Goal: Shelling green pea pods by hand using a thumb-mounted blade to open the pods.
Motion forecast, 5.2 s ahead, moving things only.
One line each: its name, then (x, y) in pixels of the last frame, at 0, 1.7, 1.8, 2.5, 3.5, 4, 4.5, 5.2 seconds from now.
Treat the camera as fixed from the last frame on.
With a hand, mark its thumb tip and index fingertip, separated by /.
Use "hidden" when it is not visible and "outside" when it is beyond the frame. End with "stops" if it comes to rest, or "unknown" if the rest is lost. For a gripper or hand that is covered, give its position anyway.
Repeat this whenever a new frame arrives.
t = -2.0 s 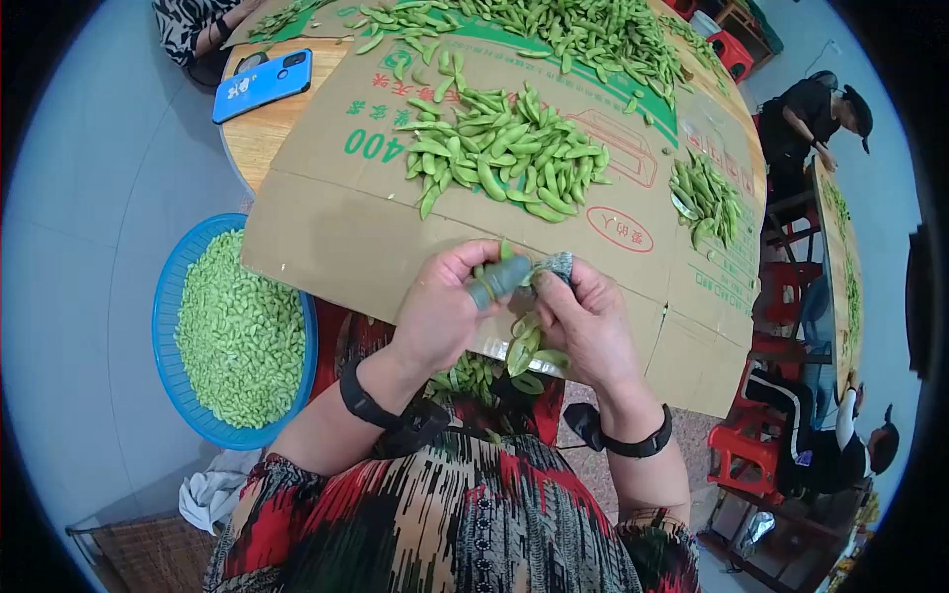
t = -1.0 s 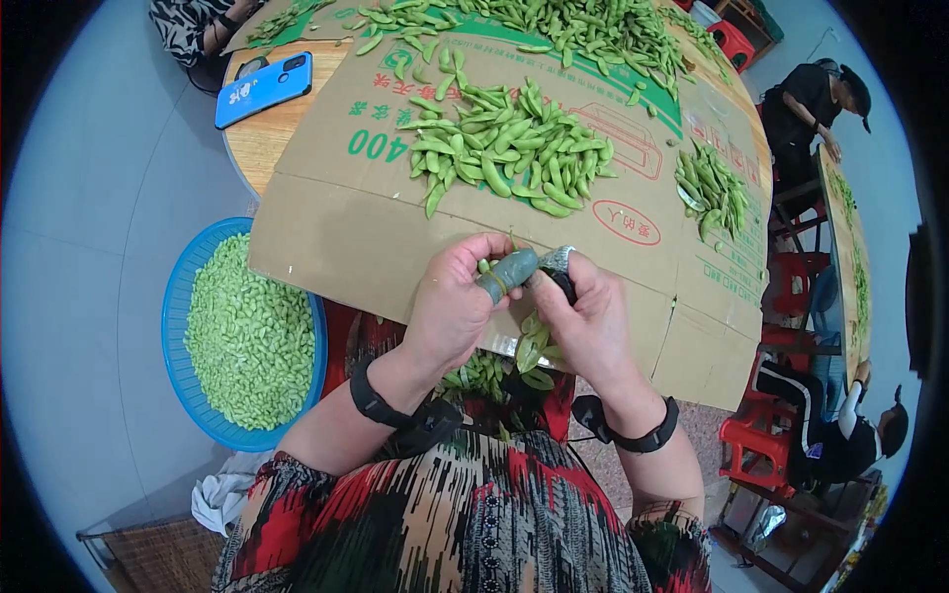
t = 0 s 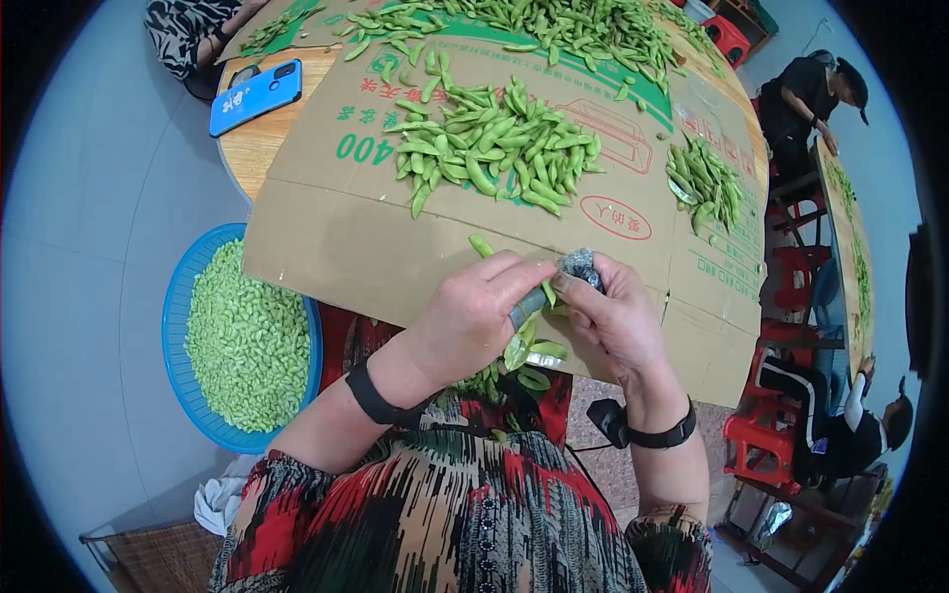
green pea pod: (541, 202) (550, 201) (548, 202) (514, 225) (528, 228) (525, 277) (523, 287) (533, 252)
handful of shelled green peas: hidden (473, 276) (475, 277) (482, 284) (480, 264) (479, 254) (488, 255) (501, 256)
left hand: (539, 296)/(554, 265) (510, 278)/(520, 262) (513, 282)/(520, 262) (515, 304)/(506, 246) (515, 289)/(525, 257) (519, 265)/(514, 249) (523, 286)/(523, 268) (540, 270)/(544, 251)
right hand: (563, 273)/(561, 287) (556, 222)/(575, 220) (557, 222)/(578, 218) (530, 282)/(527, 278) (550, 246)/(568, 241) (553, 280)/(537, 301) (548, 293)/(527, 302) (567, 266)/(553, 279)

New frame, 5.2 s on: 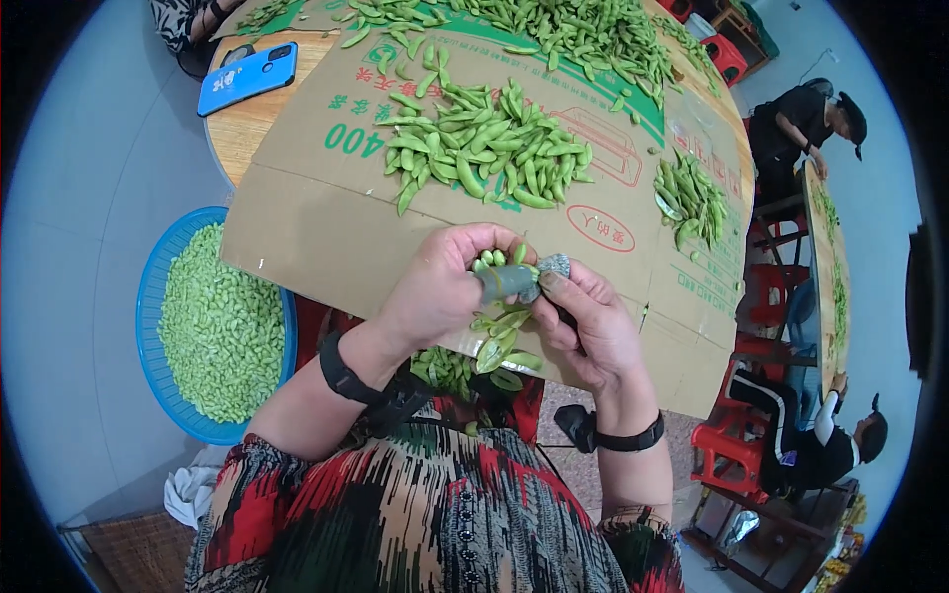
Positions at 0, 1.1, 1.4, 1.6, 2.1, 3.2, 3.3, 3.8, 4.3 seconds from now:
green pea pod: (520, 258) (543, 242) (517, 265) (510, 271) (504, 269) hidden hidden hidden hidden
green pea pod: (532, 199) (532, 199) (532, 199) (532, 199) (532, 199) (535, 217) (529, 257) (518, 249) (508, 286)
handful of shelled green peas: (488, 259) (483, 246) (479, 240) (485, 243) hidden hidden hidden (471, 249) (475, 261)
left hand: (526, 277)/(531, 257) (517, 253)/(528, 239) (510, 256)/(518, 239) (507, 257)/(508, 242) (514, 290)/(517, 276) (513, 277)/(527, 241) (515, 282)/(532, 246) (508, 258)/(514, 243) (510, 267)/(512, 258)
right hand: (553, 274)/(538, 286) (576, 246)/(565, 247) (542, 272)/(525, 286) (540, 278)/(521, 297) (532, 286)/(510, 290) (556, 235)/(566, 239) (549, 253)/(553, 264) (546, 271)/(537, 304) (532, 291)/(528, 317)

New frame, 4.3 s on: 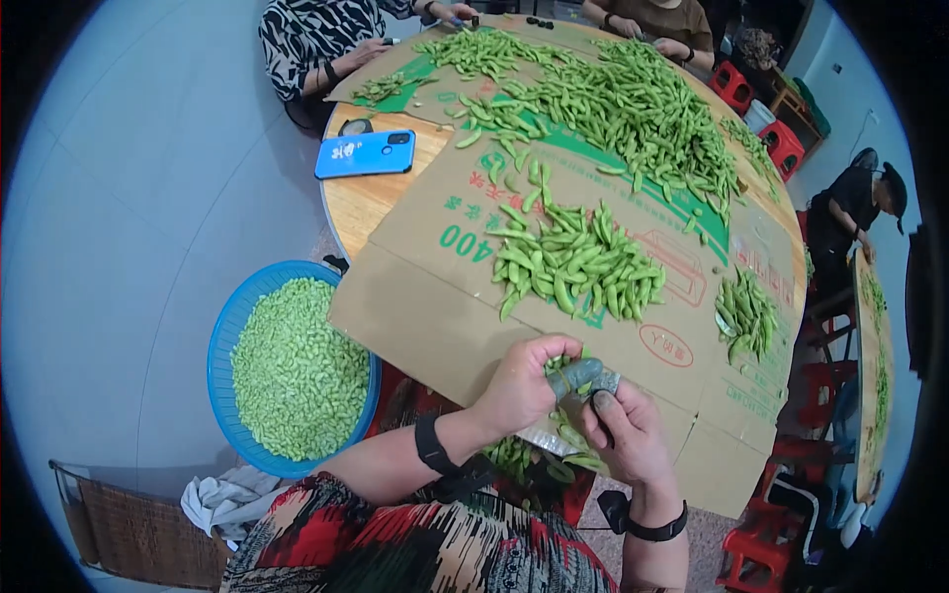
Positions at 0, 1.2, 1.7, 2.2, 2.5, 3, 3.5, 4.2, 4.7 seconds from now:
green pea pod: hidden hidden hidden (612, 298) (639, 304) (610, 360) (598, 363) (592, 352) (602, 378)
handful of shelled green peas: (556, 363) (564, 391) (550, 374) (534, 355) (547, 352) (569, 348) (563, 352) (563, 346) (580, 378)
left hand: (585, 372)/(587, 364) (588, 416)/(611, 363) (581, 405)/(610, 375) (554, 342)/(557, 328) (567, 355)/(582, 336) (601, 359)/(605, 353) (592, 360)/(595, 346) (596, 358)/(598, 328) (609, 384)/(623, 342)
right hand: (600, 393)/(594, 415) (596, 394)/(592, 385) (607, 383)/(602, 383) (627, 363)/(636, 371) (653, 327)/(667, 327) (634, 372)/(622, 386) (607, 387)/(595, 394) (610, 366)/(605, 379) (622, 362)/(618, 369)

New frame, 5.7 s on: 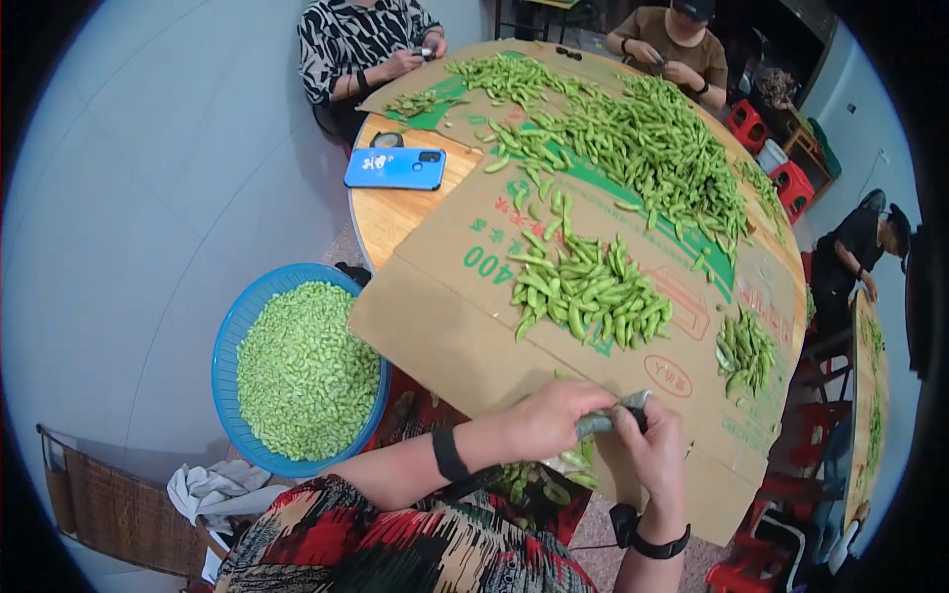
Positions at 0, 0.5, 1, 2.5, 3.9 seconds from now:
green pea pod: hidden hidden (607, 405) (619, 382) (603, 396)
handful of shelled green peas: hidden hidden (575, 381) (555, 378) hidden
left hand: (591, 424)/(608, 407) (568, 442)/(591, 422) (594, 400)/(604, 385) (571, 391)/(589, 374) (366, 321)/(377, 287)
right hand: (621, 411)/(627, 416) (598, 424)/(604, 441) (629, 404)/(620, 414) (617, 412)/(609, 412) (644, 387)/(647, 380)

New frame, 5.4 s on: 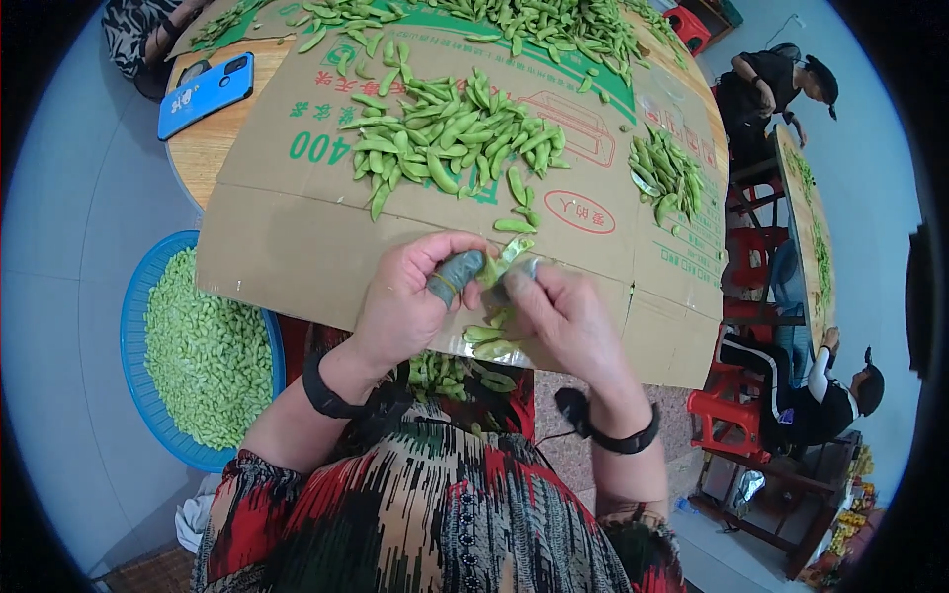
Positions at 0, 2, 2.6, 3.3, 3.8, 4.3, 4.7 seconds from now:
green pea pod: (515, 225) (514, 292) (519, 299) (542, 284) stops
left hand: (476, 276)/(496, 255) (511, 305)/(516, 247) (497, 286)/(507, 253) (477, 234)/(491, 210) (496, 252)/(499, 234) (490, 260)/(486, 252) (483, 258)/(491, 244)
right hand: (520, 271)/(527, 301) (530, 290)/(525, 280) (526, 267)/(523, 277) (541, 218)/(546, 209) (505, 267)/(498, 282) (511, 270)/(499, 288) (519, 271)/(505, 284)

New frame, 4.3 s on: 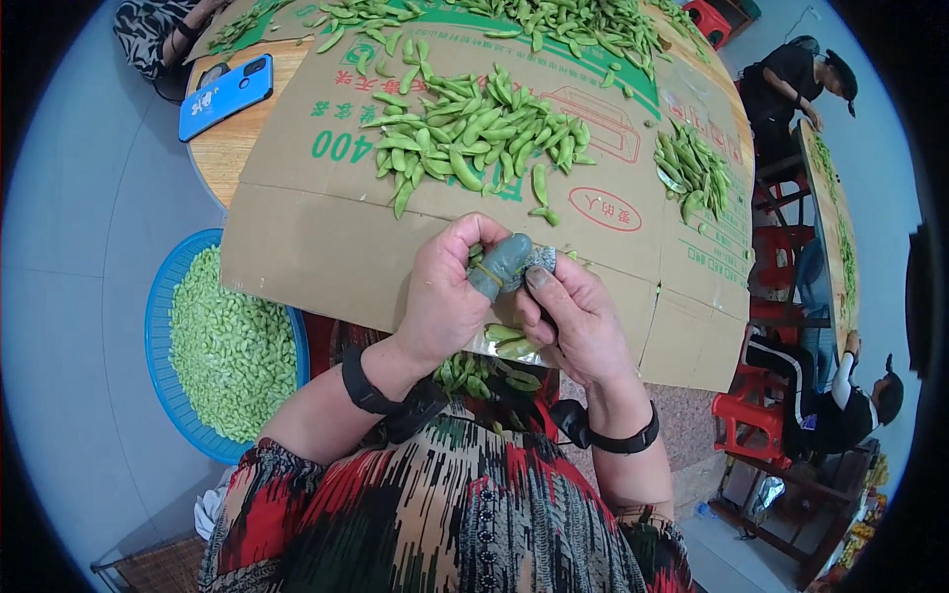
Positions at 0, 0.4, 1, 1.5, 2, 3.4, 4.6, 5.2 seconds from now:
green pea pod: (538, 184) (538, 184) (538, 184) (538, 184) (538, 184) (538, 184) (538, 184) (539, 280)
short green pea pod: (546, 213) (546, 213) (546, 213) (546, 213) (553, 224) (531, 255) (514, 265) hidden
left hand: (514, 259)/(510, 252) (507, 258)/(515, 243) (519, 274)/(520, 258) (510, 278)/(532, 261) (514, 286)/(528, 271) (530, 268)/(536, 250) (506, 275)/(519, 255) (529, 288)/(534, 270)
right hand: (535, 270)/(523, 289) (543, 271)/(528, 284) (538, 273)/(530, 287) (564, 250)/(575, 251) (562, 244)/(578, 234) (548, 275)/(537, 279) (569, 204)/(567, 185) (553, 276)/(559, 276)

